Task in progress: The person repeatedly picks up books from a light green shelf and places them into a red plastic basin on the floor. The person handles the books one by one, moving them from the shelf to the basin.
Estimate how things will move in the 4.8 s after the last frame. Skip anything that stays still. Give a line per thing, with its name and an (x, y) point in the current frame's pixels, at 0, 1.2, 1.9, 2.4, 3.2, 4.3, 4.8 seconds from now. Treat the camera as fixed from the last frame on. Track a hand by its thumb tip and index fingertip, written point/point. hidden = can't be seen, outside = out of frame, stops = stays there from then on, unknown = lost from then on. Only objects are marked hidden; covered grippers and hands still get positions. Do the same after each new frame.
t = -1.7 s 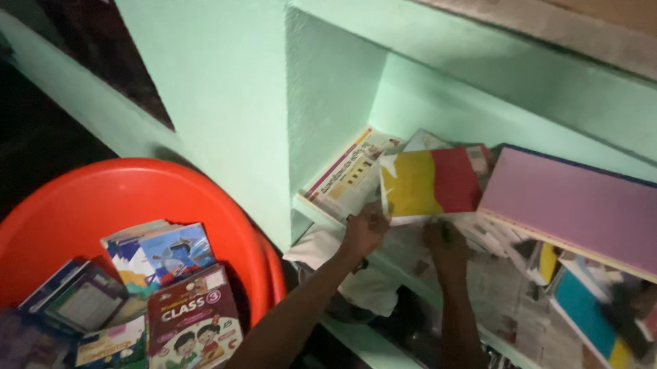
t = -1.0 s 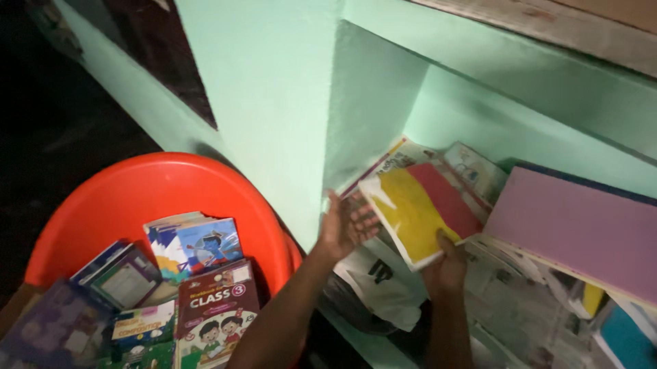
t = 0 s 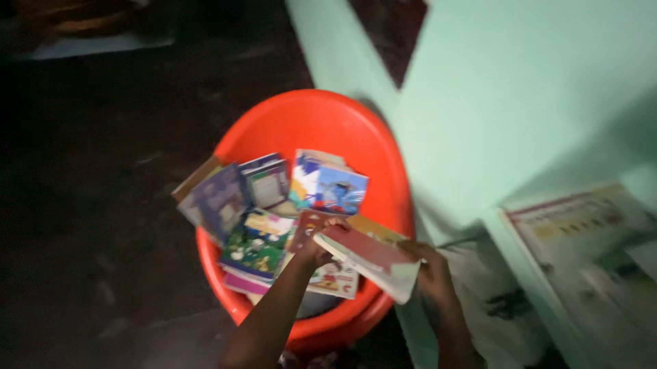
yellow and red book: (370, 256) (270, 231) (250, 232) stops
pink theory book: outside outside outside outside outside (343, 182) (323, 202)
left hand: (339, 227)/(345, 223) (259, 253)/(253, 247) (363, 249)/(363, 236) outside (603, 363)/outside (316, 215)/(322, 212) (299, 233)/(289, 233)
right hand: (411, 262)/(405, 245) (292, 261)/(295, 262) (382, 254)/(379, 253) outside outside (402, 233)/(388, 220) (342, 212)/(347, 210)

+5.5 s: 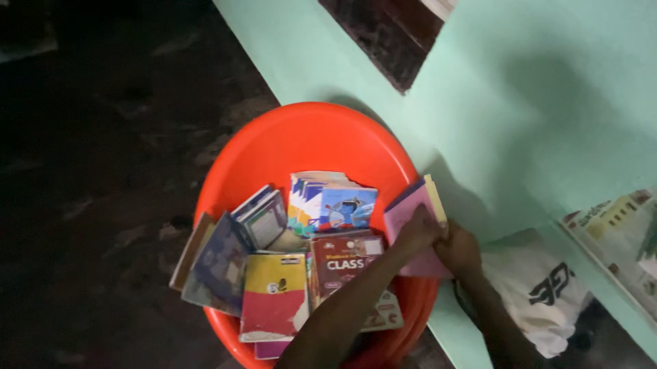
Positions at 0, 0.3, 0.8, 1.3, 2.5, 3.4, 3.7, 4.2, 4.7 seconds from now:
pale pink notebook: outside outside outside outside outside outside outside outside (554, 301)
left hand: (447, 227)/(431, 218) (443, 229)/(430, 221) (442, 229)/(431, 219) (444, 240)/(437, 229) outside outside outside outside (505, 285)/(497, 260)
right hand: (435, 235)/(439, 224) (437, 238)/(441, 233) (444, 224)/(444, 219) (463, 251)/(472, 233) outside outside outside outside (589, 313)/outside

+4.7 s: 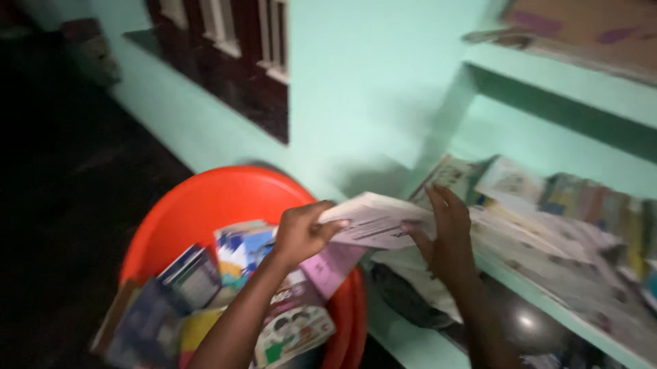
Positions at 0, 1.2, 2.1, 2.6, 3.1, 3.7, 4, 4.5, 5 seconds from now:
pale pink notebook: (375, 221) (336, 240) (337, 233) stops
pink log book: outside outside outside outside outside outside outside (600, 294) (403, 233)
left hand: (348, 224)/(341, 212) (370, 239)/(358, 221) (418, 260)/(420, 250) (656, 307)/outside outside outside outside (502, 236)/(499, 231) (361, 259)/(352, 239)
right hand: (405, 225)/(426, 190) (356, 268)/(356, 263) (429, 263)/(427, 257) outside outside outside outside outside (446, 233)/(440, 226)

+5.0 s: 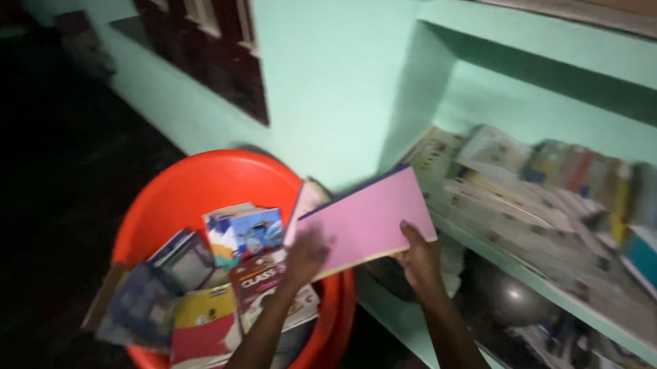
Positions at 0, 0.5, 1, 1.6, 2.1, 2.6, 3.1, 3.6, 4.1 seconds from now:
pink log book: (364, 222) (293, 203) (309, 198) (304, 195) (295, 192) (320, 214) (309, 217) (314, 216) (315, 216)
left hand: (328, 249)/(321, 231) (282, 206)/(271, 194) (282, 184)/(286, 187) (243, 183)/(220, 180) (269, 175)/(260, 178) (323, 202)/(313, 181) (345, 229)/(317, 208) (345, 230)/(343, 229) (426, 241)/(429, 232)
right hand: (401, 221)/(399, 215) (319, 197)/(328, 166) (356, 182)/(362, 181) (356, 182)/(357, 180) (344, 204)/(348, 192) (335, 225)/(337, 221) (332, 248)/(337, 241) (355, 232)/(364, 224) (452, 245)/(454, 235)

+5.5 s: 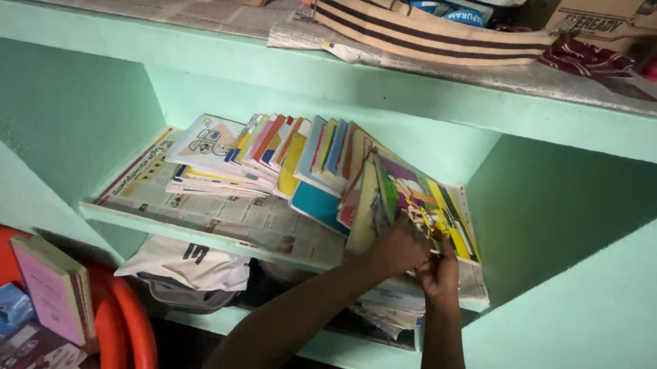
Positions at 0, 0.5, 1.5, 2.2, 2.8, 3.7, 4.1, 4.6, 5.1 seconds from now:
scooter book with blue and yellow-purple covers: (426, 210) (378, 232) (20, 269) outside (16, 351) (52, 354) (8, 353) outside (29, 303)
left hand: (421, 251)/(414, 247) (330, 212)/(326, 200) outside outside outside outside outside outside outside
right hand: (445, 241)/(435, 232) (400, 267)/(398, 242) (118, 246)/(118, 249) (73, 303)/(69, 295) (66, 331)/(72, 329) (100, 352)/(103, 351) (70, 345)/(79, 337) outside (54, 300)/(57, 290)

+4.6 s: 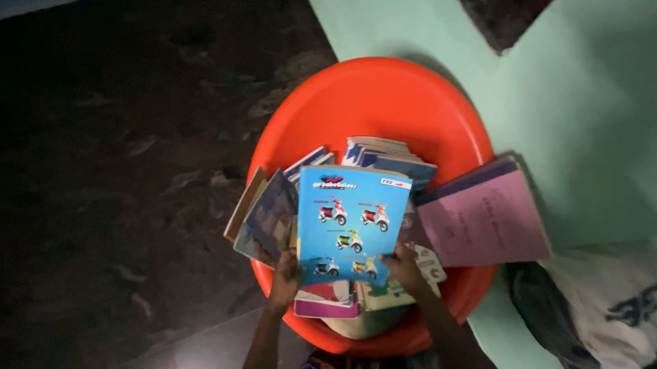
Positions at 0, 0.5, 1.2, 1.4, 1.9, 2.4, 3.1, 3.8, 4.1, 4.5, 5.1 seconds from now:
scooter book with blue and yellow-purple covers: (351, 225) (450, 225) (452, 216) (448, 214) (432, 213) stops
peach Telugu copy book: hidden hidden hidden hidden hidden outside outside outside outside outside (460, 259)
left hand: (304, 267)/(302, 250) (395, 180)/(396, 177) (492, 226)/(462, 203) (480, 257)/(469, 229) (576, 333)/(576, 323) outside outside outside outside outside/(648, 340) (409, 244)/(392, 217)
right hand: (378, 256)/(382, 241) (486, 257)/(488, 245) (485, 264)/(497, 247) (507, 266)/(512, 257) outside outside outside outside outside outside (513, 277)/(489, 257)

